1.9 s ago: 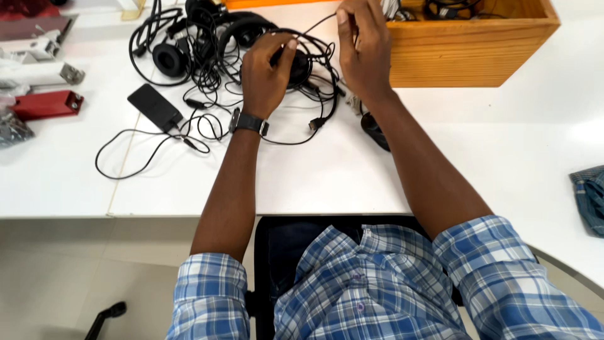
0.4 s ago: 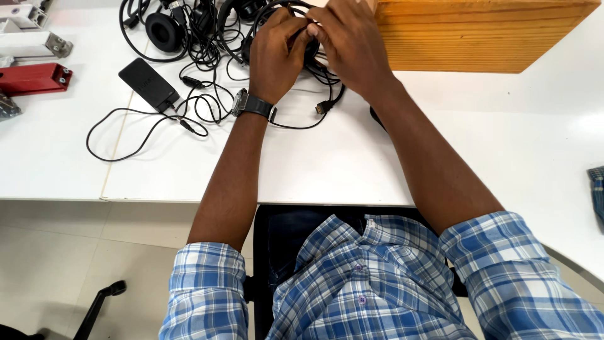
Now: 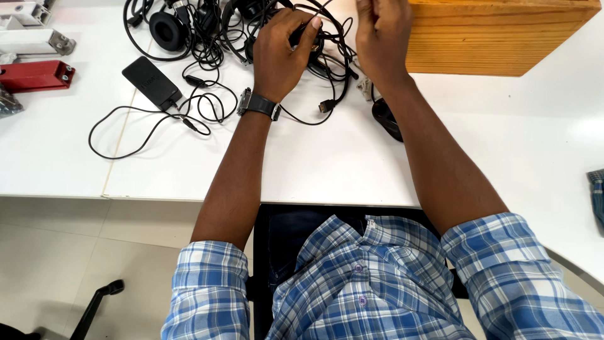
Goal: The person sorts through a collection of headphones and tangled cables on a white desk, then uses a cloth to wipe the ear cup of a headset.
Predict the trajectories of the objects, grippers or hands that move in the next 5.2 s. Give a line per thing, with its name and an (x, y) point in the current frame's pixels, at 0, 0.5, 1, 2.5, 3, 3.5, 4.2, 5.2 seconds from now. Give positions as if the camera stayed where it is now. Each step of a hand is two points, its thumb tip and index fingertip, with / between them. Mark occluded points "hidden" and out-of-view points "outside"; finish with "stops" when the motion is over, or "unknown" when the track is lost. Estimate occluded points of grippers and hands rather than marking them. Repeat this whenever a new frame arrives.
thin black mouse cable with USB plug: (338, 8) (340, 16) (322, 14) (318, 22) (340, 22) (333, 27) (317, 21) (329, 17)
left hand: (318, 20)/(314, 21) (315, 23)/(311, 13) (316, 17)/(315, 28) (315, 21)/(314, 16) (310, 24)/(315, 22) (299, 13)/(296, 15) (307, 18)/(308, 12) (300, 12)/(298, 15)
right hand: outside/(366, 12) (370, 8)/(365, 2) (332, 21)/(330, 14) (319, 27)/(334, 29) (365, 3)/(361, 28) unknown

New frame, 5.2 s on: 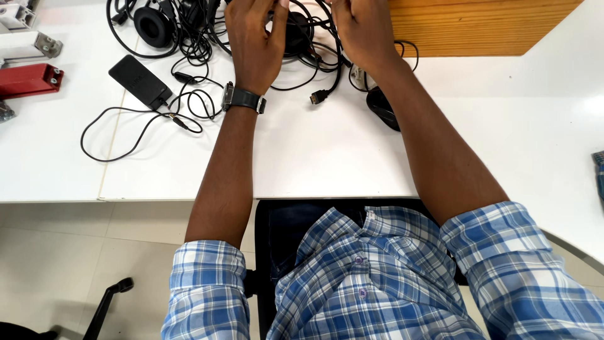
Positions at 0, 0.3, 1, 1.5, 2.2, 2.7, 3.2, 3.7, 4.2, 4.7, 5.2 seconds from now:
thin black mouse cable with USB plug: (316, 6) (310, 6) (321, 8) (321, 5) (301, 11) (302, 9) (311, 8) (349, 6) (350, 3) outside outside
left hand: (286, 2)/(284, 5) (291, 6)/(290, 1) (286, 8)/(284, 6) (280, 9)/(283, 10) outside (294, 7)/outside (309, 11)/outside (302, 11)/(300, 7) (289, 8)/(285, 6) outside (315, 3)/outside
right hand: outside/(339, 15) (324, 14)/(321, 6) outside/(355, 11) outside/(369, 13) (313, 33)/(311, 29) (306, 8)/(312, 6) outside/(315, 6) outside/(382, 6) outside outside outside

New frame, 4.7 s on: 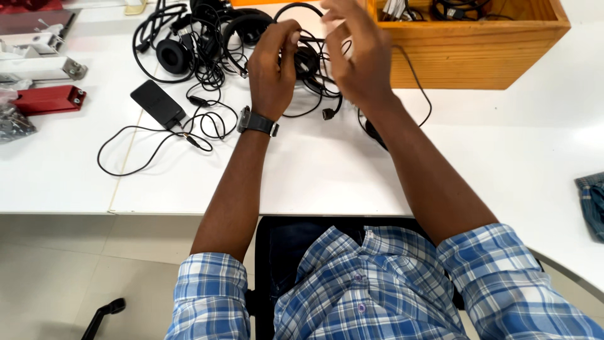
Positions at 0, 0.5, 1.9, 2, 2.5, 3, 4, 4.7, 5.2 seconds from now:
thin black mouse cable with USB plug: (316, 40) (336, 15) (332, 8) (330, 6) (311, 26) (310, 14) outside (305, 36) (329, 17)
left hand: (294, 34)/(296, 28) (320, 47)/(316, 44) (296, 53)/(299, 37) (301, 57)/(302, 42) (294, 48)/(299, 36) (287, 38)/(281, 36) (278, 31)/(270, 23) (285, 33)/(291, 37) (275, 27)/(291, 42)
right hand: (335, 27)/(326, 2) outside/(344, 9) outside/(351, 2) outside/(348, 5) (315, 37)/outside (328, 4)/(333, 28) (349, 9)/(327, 5) (306, 35)/(304, 23) (327, 11)/(328, 13)

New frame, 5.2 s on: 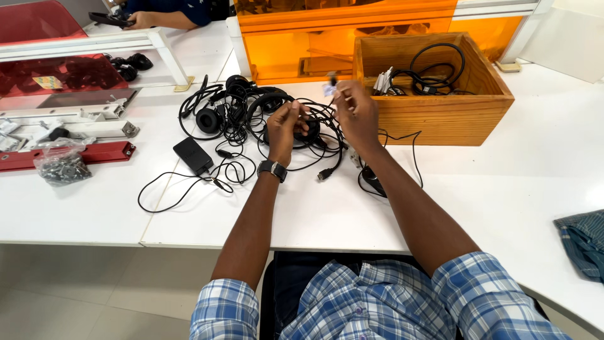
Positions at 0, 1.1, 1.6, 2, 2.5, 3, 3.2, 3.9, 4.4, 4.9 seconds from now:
thin black mouse cable with USB plug: (336, 96) (341, 87) (342, 92) (341, 109) (341, 105) (338, 128) (340, 119) (322, 104) (344, 152) (342, 148)
small light grey cloth: (356, 158) (356, 158) (357, 161) (357, 163) (344, 145) (325, 114) (331, 96) (336, 123) (329, 105) (327, 116)
left hand: (296, 102)/(307, 112) (320, 117)/(323, 117) (305, 106)/(310, 102) (314, 114)/(307, 109) (309, 110)/(309, 120) (309, 123)/(313, 115) (312, 120)/(318, 105) (316, 112)/(316, 102) (316, 117)/(320, 109) (319, 112)/(319, 121)
right hand: (334, 92)/(335, 93) (372, 69)/(368, 78) (329, 133)/(331, 137) (349, 157)/(348, 140) (344, 151)/(333, 144) (332, 97)/(328, 90) (346, 81)/(346, 71) (338, 95)/(333, 89) (338, 87)/(334, 80) (339, 90)/(333, 89)

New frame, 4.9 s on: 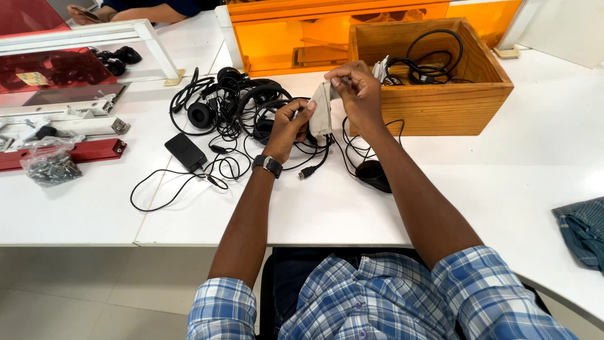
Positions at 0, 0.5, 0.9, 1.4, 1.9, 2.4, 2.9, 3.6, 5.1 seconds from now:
thin black mouse cable with USB plug: (338, 142) (337, 142) (338, 142) (338, 143) (337, 141) (335, 144) (330, 144) (331, 146) (316, 102)
small light grey cloth: (322, 109) (316, 99) (325, 101) (322, 101) (317, 90) (308, 97) (299, 100) (316, 101) (327, 90)
left hand: (313, 104)/(313, 115) (308, 103)/(312, 106) (320, 111)/(322, 113) (315, 106)/(312, 116) (315, 108)/(317, 115) (304, 99)/(309, 106) (299, 97)/(304, 98) (313, 105)/(317, 108) (298, 100)/(306, 103)
right hand: (333, 81)/(327, 81) (310, 99)/(312, 98) (311, 102)/(319, 96) (329, 78)/(317, 95) (318, 95)/(316, 89) (317, 101)/(312, 90) (344, 72)/(337, 71) (315, 99)/(313, 99) (326, 90)/(327, 79)

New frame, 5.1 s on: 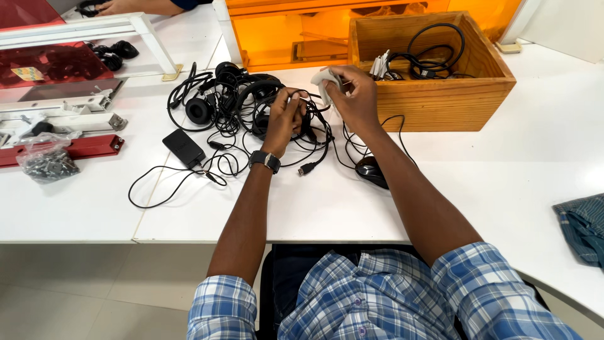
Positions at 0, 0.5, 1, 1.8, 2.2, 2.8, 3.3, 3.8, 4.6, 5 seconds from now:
thin black mouse cable with USB plug: (315, 96) (309, 104) (310, 101) (300, 101) (302, 104) (306, 102) (313, 98) (324, 98) (320, 97) (303, 96)
small light grey cloth: (327, 84) (307, 97) (321, 97) (304, 99) (309, 102) (313, 103) (323, 90) (333, 81) (333, 83) (317, 100)
left hand: (297, 94)/(305, 98) (306, 107)/(308, 110) (305, 102)/(304, 104) (298, 100)/(298, 99) (303, 100)/(302, 102) (305, 100)/(303, 100) (326, 109)/(326, 119) (320, 108)/(325, 111) (289, 90)/(294, 99) (284, 85)/(285, 97)
right hand: (325, 84)/(327, 72) (308, 106)/(299, 91) (317, 101)/(311, 86) (317, 114)/(304, 82) (302, 110)/(309, 96) (309, 102)/(306, 88) (321, 89)/(316, 76) (343, 84)/(330, 69) (334, 81)/(330, 72) (332, 104)/(314, 89)

